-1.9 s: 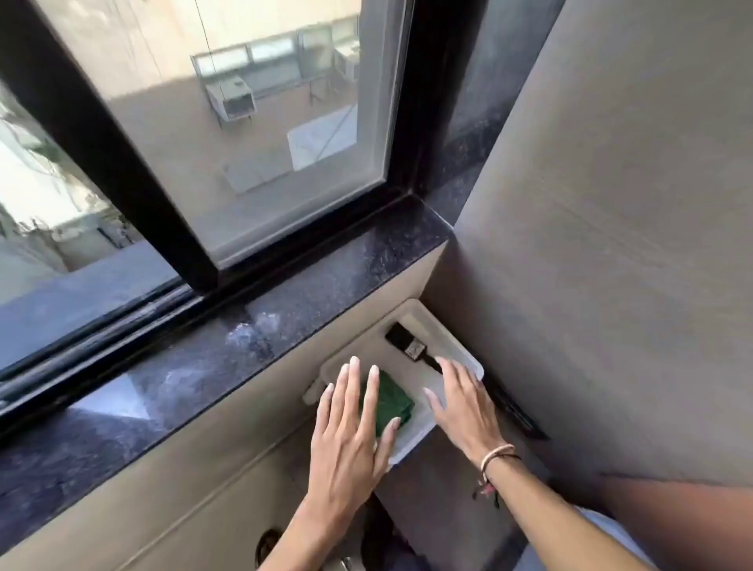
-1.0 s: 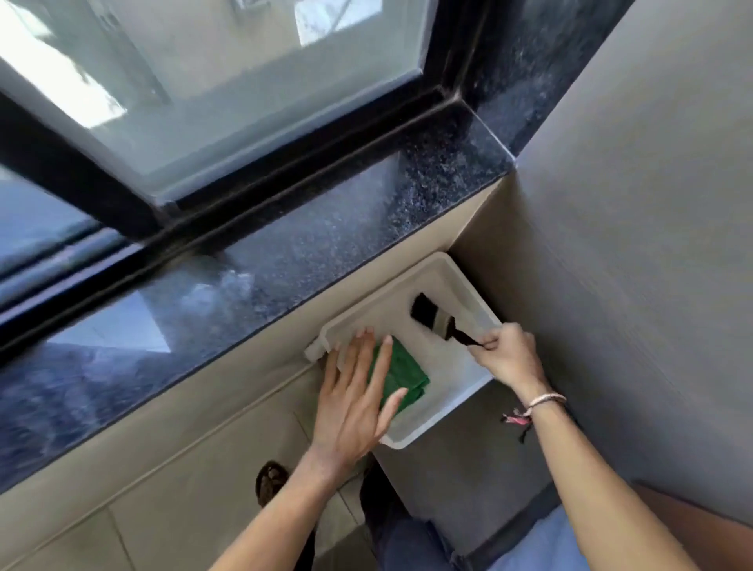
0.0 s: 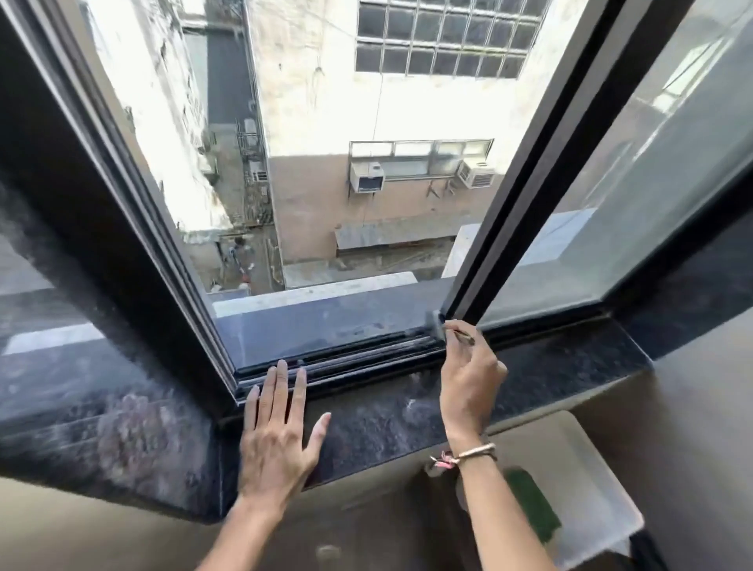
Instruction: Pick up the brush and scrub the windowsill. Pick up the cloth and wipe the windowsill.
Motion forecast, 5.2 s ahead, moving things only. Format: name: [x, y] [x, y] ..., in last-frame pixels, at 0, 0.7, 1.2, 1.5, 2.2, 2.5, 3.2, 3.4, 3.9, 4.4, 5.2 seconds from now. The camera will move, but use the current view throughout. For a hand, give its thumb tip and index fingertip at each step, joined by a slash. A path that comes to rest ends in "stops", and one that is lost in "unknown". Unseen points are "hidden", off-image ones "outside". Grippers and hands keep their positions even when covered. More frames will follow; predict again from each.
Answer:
black-handled paintbrush: [442, 326] [414, 357] [406, 362] [420, 353] [634, 365] [631, 348] [624, 349] stops
green cloth: [529, 504] [529, 504] [529, 504] [529, 504] [529, 504] [529, 504] [528, 508] [542, 516] [548, 458] [401, 341] [357, 345]
left hand: [321, 411]/[293, 372] [321, 413]/[292, 370] [321, 414]/[292, 371] [321, 412]/[293, 370] [545, 403]/[516, 349] [616, 407]/[586, 361] [524, 508]/[508, 475] [537, 515]/[526, 491] [535, 429]/[529, 391] [297, 405]/[277, 376] [290, 406]/[271, 369]
right hand: [450, 330]/[449, 324] [449, 359]/[450, 355] [443, 369]/[444, 362] [445, 371]/[445, 362] [684, 414]/[674, 403] [653, 379]/[657, 381] [528, 522]/[541, 506] [545, 539]/[540, 522] [538, 490]/[510, 435] [382, 351]/[412, 334] [339, 353]/[349, 326]

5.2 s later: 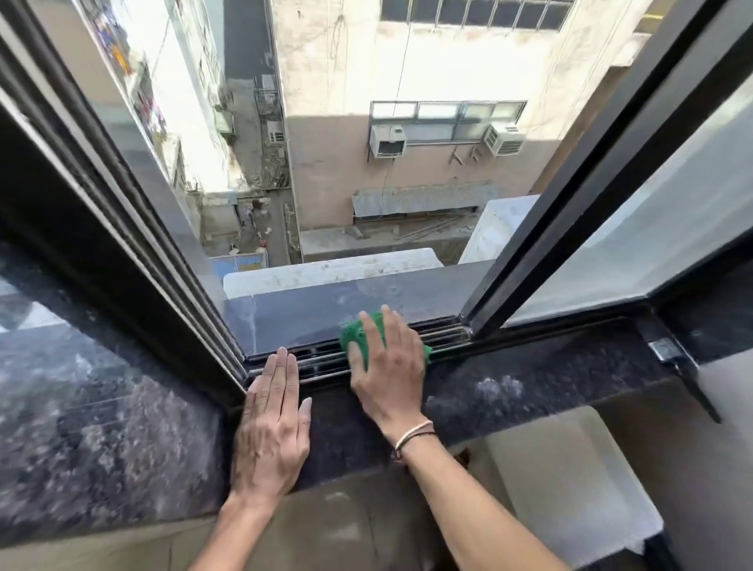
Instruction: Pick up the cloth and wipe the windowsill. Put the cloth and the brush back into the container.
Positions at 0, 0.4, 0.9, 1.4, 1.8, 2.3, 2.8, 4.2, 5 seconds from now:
green cloth: [374, 338] [449, 389] [453, 404] [490, 378] [454, 383] [388, 403] [549, 361] [581, 488] [560, 502]
left hand: [302, 399]/[283, 359] [302, 399]/[283, 360] [305, 398]/[286, 362] [303, 400]/[288, 364] [304, 398]/[288, 364] [302, 401]/[288, 365] [301, 401]/[286, 364] [583, 475]/[563, 454] [674, 405]/[660, 357]
right hand: [356, 345]/[367, 316] [447, 368]/[442, 352] [448, 389]/[449, 369] [480, 389]/[486, 362] [402, 398]/[423, 364] [350, 427]/[374, 383] [530, 370]/[545, 354] [602, 511]/[586, 485] [710, 403]/[704, 404]

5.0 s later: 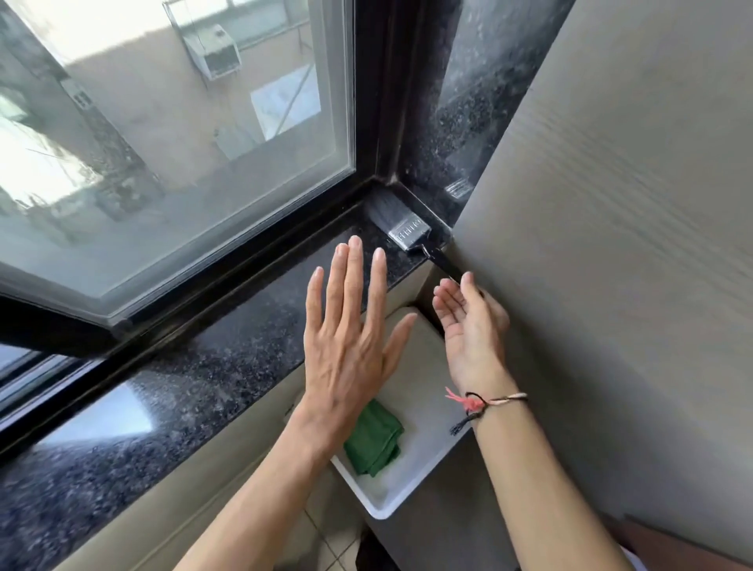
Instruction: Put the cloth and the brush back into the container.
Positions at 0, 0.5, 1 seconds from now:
black-handled paintbrush: [411, 233] [426, 377] [412, 390]
left hand: [404, 308]/[366, 254] [402, 413]/[382, 370] [385, 455]/[367, 399]
right hand: [464, 274]/[455, 280] [461, 411]/[453, 414] [465, 368]/[441, 382]

